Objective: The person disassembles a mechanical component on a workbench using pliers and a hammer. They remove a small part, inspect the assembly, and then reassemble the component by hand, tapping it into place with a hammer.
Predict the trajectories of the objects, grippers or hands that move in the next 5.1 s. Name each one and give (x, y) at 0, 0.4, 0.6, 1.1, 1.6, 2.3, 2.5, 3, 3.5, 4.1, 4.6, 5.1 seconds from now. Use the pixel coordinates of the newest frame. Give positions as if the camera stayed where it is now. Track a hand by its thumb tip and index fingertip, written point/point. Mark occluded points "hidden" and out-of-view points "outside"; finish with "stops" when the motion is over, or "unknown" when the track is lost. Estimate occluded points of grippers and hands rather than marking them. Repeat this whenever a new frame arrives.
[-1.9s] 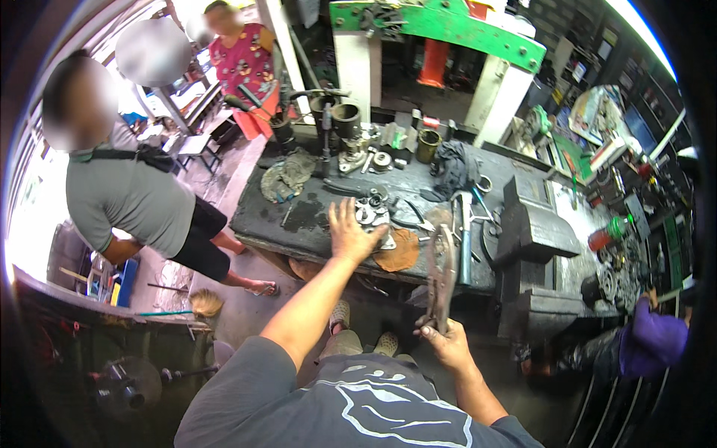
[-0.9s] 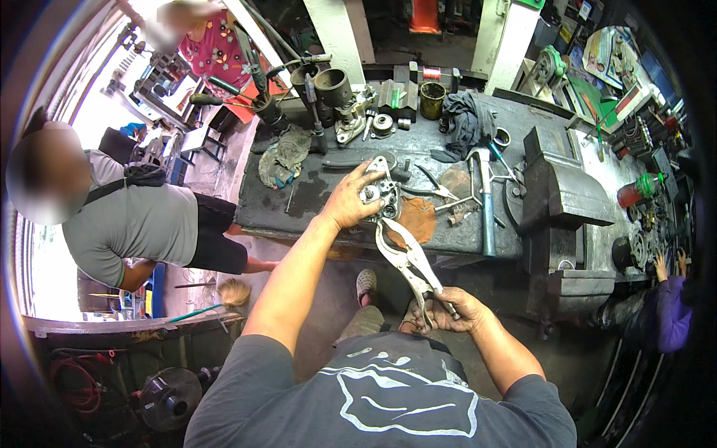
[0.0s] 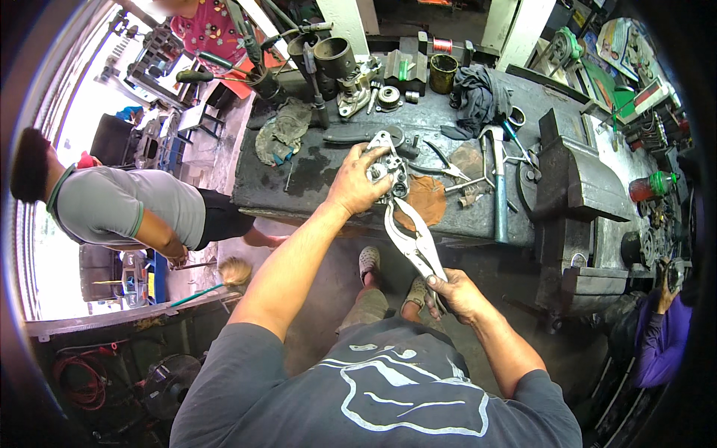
large silver locking pliers: (419, 246) (417, 247) (419, 245) (427, 232) (429, 224) (470, 264) (437, 261) (420, 251) (419, 247) stops
silver alternator: (385, 170) (387, 168) (387, 169) (377, 171) (377, 171) (392, 159) (390, 173) (397, 177) (393, 181) (397, 184) (400, 180) (401, 179)
left hand: (389, 179)/(385, 149) (390, 177)/(382, 147) (393, 178)/(384, 147) (427, 260)/(445, 281) (435, 268)/(442, 241) (406, 180)/(384, 146) (391, 172)/(371, 141) (388, 183)/(392, 150) (399, 186)/(402, 156) (399, 178)/(401, 156) (403, 173)/(400, 154) (404, 170)/(399, 152)
right hand: (428, 276)/(424, 284) (424, 277)/(421, 286) (428, 277)/(424, 286) (443, 267)/(445, 271) (440, 278)/(449, 250) (460, 313)/(460, 300) (442, 315)/(432, 307) (443, 295)/(428, 291) (452, 271)/(426, 282) (441, 269)/(436, 279) (432, 273)/(437, 282) (430, 276)/(434, 285)

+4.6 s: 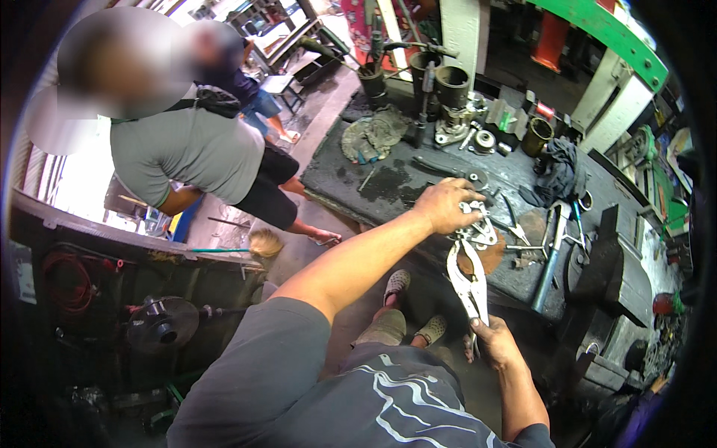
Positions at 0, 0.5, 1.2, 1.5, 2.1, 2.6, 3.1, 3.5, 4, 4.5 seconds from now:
large silver locking pliers: (470, 287) (470, 288) (461, 286) (457, 281) (538, 252) (563, 236) stops
silver alternator: (473, 223) (475, 222) (462, 216) (462, 216) (462, 216) (462, 216) (460, 215) (462, 220) (484, 227) (488, 223)
left hand: (478, 217)/(480, 198) (480, 215)/(480, 196) (445, 294)/(449, 313) (448, 306)/(445, 334) (468, 314)/(469, 260) (411, 227)/(441, 180) (420, 239)/(461, 186) (431, 239)/(472, 198) (453, 231)/(464, 191) (465, 210)/(471, 212)
right hand: (471, 318)/(470, 327) (469, 319)/(467, 329) (470, 316)/(468, 324) (467, 312)/(467, 317) (515, 291)/(535, 280) (549, 261)/(566, 252) (471, 247)/(458, 247) (476, 240)/(453, 230) (486, 235)/(490, 233) (505, 251)/(496, 249)

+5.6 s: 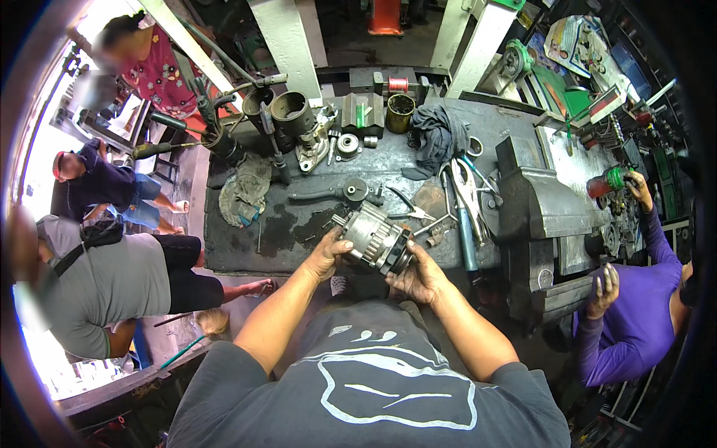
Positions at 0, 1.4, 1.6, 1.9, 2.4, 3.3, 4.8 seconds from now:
left hand: (352, 243)/(361, 226) (347, 252)/(356, 228) (347, 253)/(357, 228) (348, 254)/(358, 234) (351, 249)/(361, 232) (376, 265)/(336, 215) (333, 255)/(316, 225)
right hand: (407, 245)/(389, 248) (422, 252)/(411, 281) (427, 239)/(422, 241) (414, 248)/(403, 245) (419, 249)/(401, 276) (384, 265)/(390, 210) (409, 187)/(414, 182)

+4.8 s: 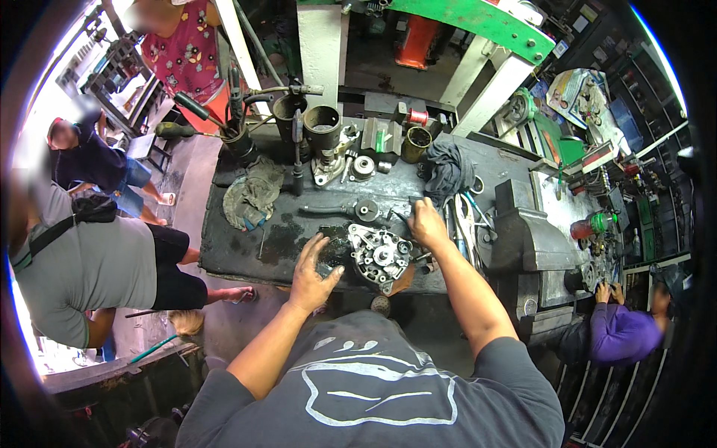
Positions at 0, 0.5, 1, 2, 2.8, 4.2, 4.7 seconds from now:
dark round pump with hose: (365, 211) (365, 211) (365, 211) (377, 207) (457, 245) (456, 248) (456, 257)
dirty grey-brown rag: (255, 192) (255, 192) (255, 192) (255, 192) (279, 193) (333, 177) (250, 206)
left hand: (340, 270)/(327, 239) (361, 250)/(348, 222) (373, 247)/(353, 215) (275, 274)/(257, 258) (280, 197)/(276, 186) (338, 172)/(336, 156) (264, 224)/(244, 201)
right hand: (414, 215)/(418, 210) (393, 250)/(398, 244) (393, 246)/(403, 241) (383, 222)/(379, 194) (482, 238)/(457, 228) (482, 235)/(437, 230) (479, 252)/(442, 237)

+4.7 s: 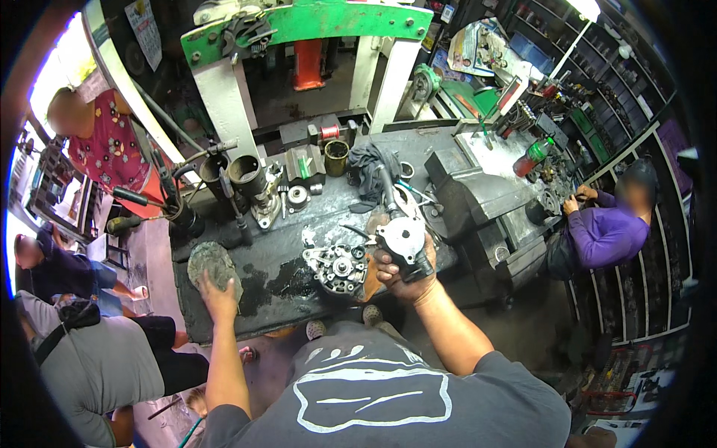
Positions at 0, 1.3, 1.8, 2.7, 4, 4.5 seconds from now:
silver alternator: (339, 269) (328, 267) (323, 269) (334, 276) (332, 273) (333, 270)
dark round pump with hose: (404, 241) (322, 272) (324, 269) (336, 269) (343, 267) (343, 266)
left hand: (232, 281)/(206, 268) (347, 299)/(316, 250) (335, 294)/(316, 273) (317, 293)/(311, 281) (324, 296)/(317, 281) (325, 294)/(317, 283)
right hand: (425, 227)/(385, 229) (356, 283)/(354, 251) (350, 283)/(353, 250) (380, 294)/(379, 269) (366, 287)/(364, 273) (372, 281)/(364, 270)

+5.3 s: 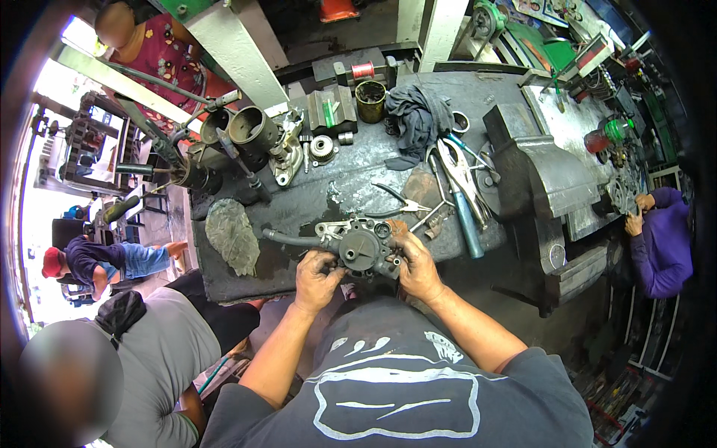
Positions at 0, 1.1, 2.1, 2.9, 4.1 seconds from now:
left hand: (343, 270)/(334, 259) (317, 269)/(307, 255) (340, 267)/(334, 259) (349, 251)/(342, 245) (357, 252)/(345, 239)
right hand: (396, 258)/(390, 244) (423, 258)/(425, 242) (444, 256)/(446, 238) (444, 252)/(445, 237) (444, 244)/(444, 232)

